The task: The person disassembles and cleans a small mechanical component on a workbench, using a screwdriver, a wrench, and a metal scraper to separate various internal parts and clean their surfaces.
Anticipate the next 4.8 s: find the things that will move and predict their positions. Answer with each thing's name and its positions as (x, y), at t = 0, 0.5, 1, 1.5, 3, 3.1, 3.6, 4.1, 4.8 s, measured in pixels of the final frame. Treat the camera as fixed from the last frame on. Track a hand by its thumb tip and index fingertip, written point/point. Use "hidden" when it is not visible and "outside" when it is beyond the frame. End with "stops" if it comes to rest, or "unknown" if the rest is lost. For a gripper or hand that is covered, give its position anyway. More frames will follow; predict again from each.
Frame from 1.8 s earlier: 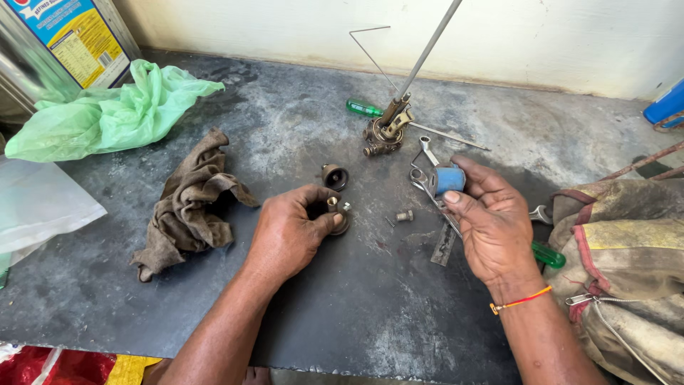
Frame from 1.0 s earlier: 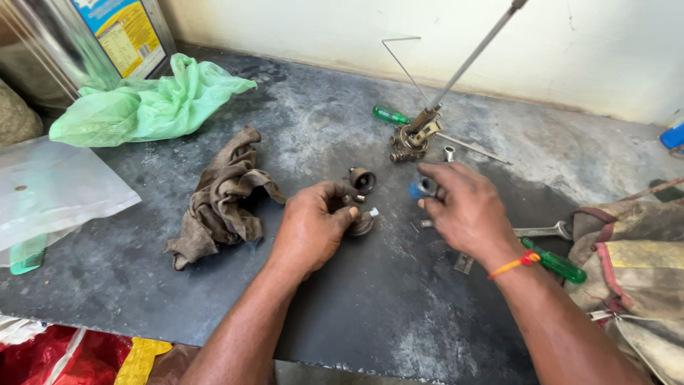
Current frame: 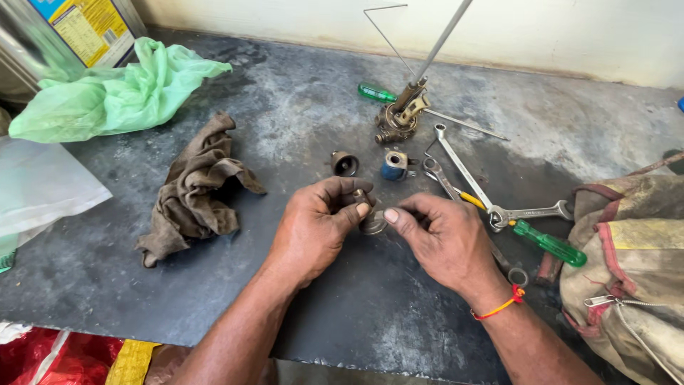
brass flanged valve stem: (370, 215) (367, 213) (370, 215) (368, 213) (370, 214) (367, 214) (363, 218) (367, 236) (377, 232)
brown rag: (196, 192) (196, 192) (196, 192) (196, 192) (206, 195) (222, 208) (375, 202) (370, 227) (352, 220)
left hand: (366, 208)/(369, 188) (362, 202)/(367, 182) (364, 203)/(367, 183) (364, 202)/(367, 182) (212, 195)/(192, 193) (223, 202)/(213, 199) (357, 228)/(348, 191) (356, 216)/(349, 225) (352, 221)/(360, 206)
right hand: (391, 216)/(399, 215) (397, 207)/(403, 211) (394, 212)/(400, 206) (396, 218)/(390, 198) (374, 231)/(378, 183) (367, 233)/(368, 192) (392, 221)/(389, 213) (358, 264)/(361, 255) (378, 243)/(385, 216)

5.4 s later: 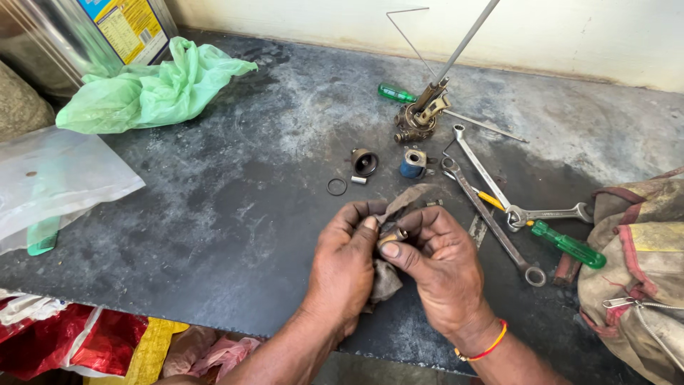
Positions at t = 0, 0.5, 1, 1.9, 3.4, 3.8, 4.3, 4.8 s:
brass flanged valve stem: (391, 237) (389, 234) (382, 241) (382, 241) (375, 219) stops
brown rag: (398, 214) (171, 213) (203, 204) stops
flat metal scraper blade: (479, 229) (479, 229) (479, 229) (479, 229) (483, 261) (470, 252) (459, 243) (458, 240)
dark ring wrench: (489, 220) (489, 220) (489, 220) (490, 200) (497, 172) stops
left hand: (373, 215)/(387, 207) (264, 187)/(259, 154) (365, 250)/(384, 209) (355, 212)/(355, 188) (358, 235)/(357, 214) (367, 238)/(365, 209) (374, 233)/(368, 206) (373, 239)/(370, 207)
right hand: (389, 248)/(400, 229) (395, 234)/(396, 200) (509, 206)/(502, 195) (526, 240)/(516, 231) (484, 279)/(496, 259) (480, 280)/(497, 256) (484, 271)/(496, 250) (488, 267)/(502, 255)

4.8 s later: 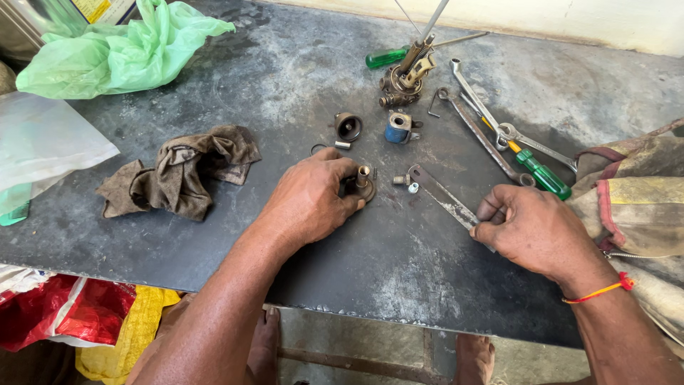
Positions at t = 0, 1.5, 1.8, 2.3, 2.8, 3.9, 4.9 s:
brass flanged valve stem: (362, 184) (366, 180) (366, 180) (368, 180) (374, 178) (372, 182) (373, 170)
flat metal scraper blade: (445, 199) (390, 198) (415, 192) (418, 179) (421, 171) (437, 146) (432, 148)
left hand: (360, 206)/(357, 174) (361, 202)/(362, 170) (362, 202)/(361, 170) (362, 203)/(362, 173) (365, 201)/(369, 169) (370, 204)/(366, 178) (375, 197)/(361, 173)
right hand: (475, 232)/(489, 221) (381, 196)/(379, 189) (387, 192)/(385, 184) (387, 186)/(389, 179) (393, 185)/(395, 176) (400, 182)/(410, 180) (396, 181)/(412, 183)

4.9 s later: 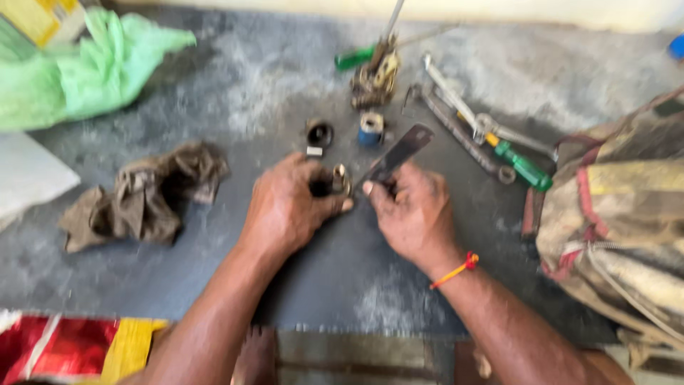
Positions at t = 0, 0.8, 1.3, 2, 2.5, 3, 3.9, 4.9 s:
brass flanged valve stem: (340, 182) (345, 189) stops
flat metal scraper blade: (398, 155) (391, 174) (407, 150) (404, 150) (406, 148) (406, 149) (413, 160) (411, 160)
left hand: (345, 208)/(331, 185) (339, 205)/(336, 185) (345, 215)/(340, 183) (349, 216)/(343, 187) (350, 213)/(344, 183) (348, 216)/(347, 186) (356, 217)/(341, 190) (358, 222)/(338, 197)
right hand: (365, 190)/(382, 191) (369, 190)/(377, 184) (374, 182)/(382, 169) (373, 184)/(380, 173) (375, 183)/(386, 179) (375, 182)/(391, 180) (377, 184)/(382, 172) (373, 189)/(379, 176)

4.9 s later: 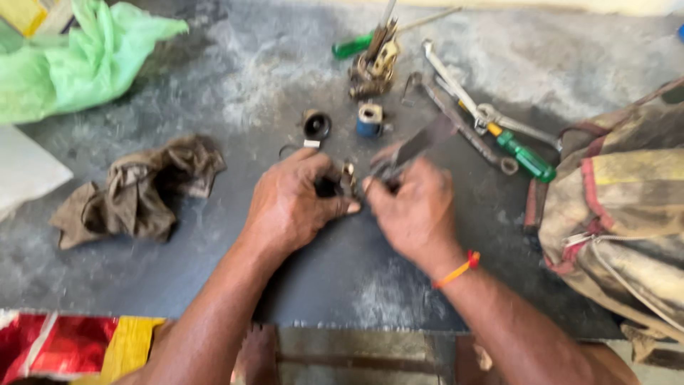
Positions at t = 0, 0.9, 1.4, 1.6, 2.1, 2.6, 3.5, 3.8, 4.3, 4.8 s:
brass flanged valve stem: (347, 181) (348, 179) (351, 178) (355, 182) (350, 183) (354, 184) (348, 175) (354, 190) (324, 172) (336, 181)
flat metal scraper blade: (413, 148) (411, 142) (423, 138) (411, 139) (415, 144) (433, 139) (436, 145) (425, 158) (440, 156) (431, 157)
left hand: (357, 212)/(337, 186) (349, 204)/(341, 177) (347, 202)/(342, 179) (350, 203)/(346, 181) (345, 198)/(346, 172) (347, 200)/(345, 162) (349, 193)/(354, 159) (341, 198)/(349, 179) (326, 170)/(332, 170) (332, 179)/(340, 174)
right hand: (372, 178)/(379, 165) (371, 169)/(375, 161) (373, 169)/(377, 157) (372, 165)/(376, 157) (372, 166)/(377, 153) (379, 156)/(381, 150) (375, 157)/(378, 151) (369, 161)/(374, 149) (380, 166)/(383, 153) (371, 169)/(377, 156)

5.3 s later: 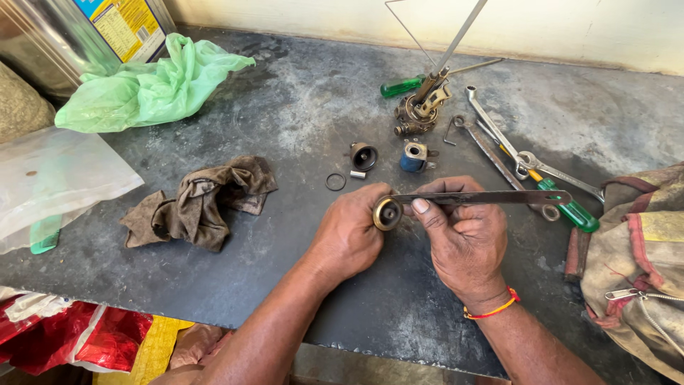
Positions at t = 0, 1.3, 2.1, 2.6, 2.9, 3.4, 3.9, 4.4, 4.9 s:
brass flanged valve stem: (387, 213) (388, 220) (386, 209) (394, 214) (392, 213) (393, 217) (395, 219) (372, 185) (378, 178)
flat metal scraper blade: (481, 198) (473, 186) (492, 169) (443, 177) (441, 168) (444, 161) (450, 172) (427, 212) (407, 248)
left hand: (380, 212)/(388, 208) (390, 219)/(397, 222) (391, 214)/(396, 218) (386, 218)/(391, 216) (384, 218)/(388, 216) (383, 219)/(385, 215) (380, 220)/(388, 214) (373, 199)/(383, 183) (372, 165)/(388, 168)
right hand: (417, 199)/(423, 193) (407, 202)/(415, 195) (430, 201)/(439, 183) (413, 200)/(420, 193) (414, 200)/(420, 195) (409, 204)/(410, 200) (421, 207)/(422, 206) (439, 215)/(425, 192) (416, 217)/(417, 202)

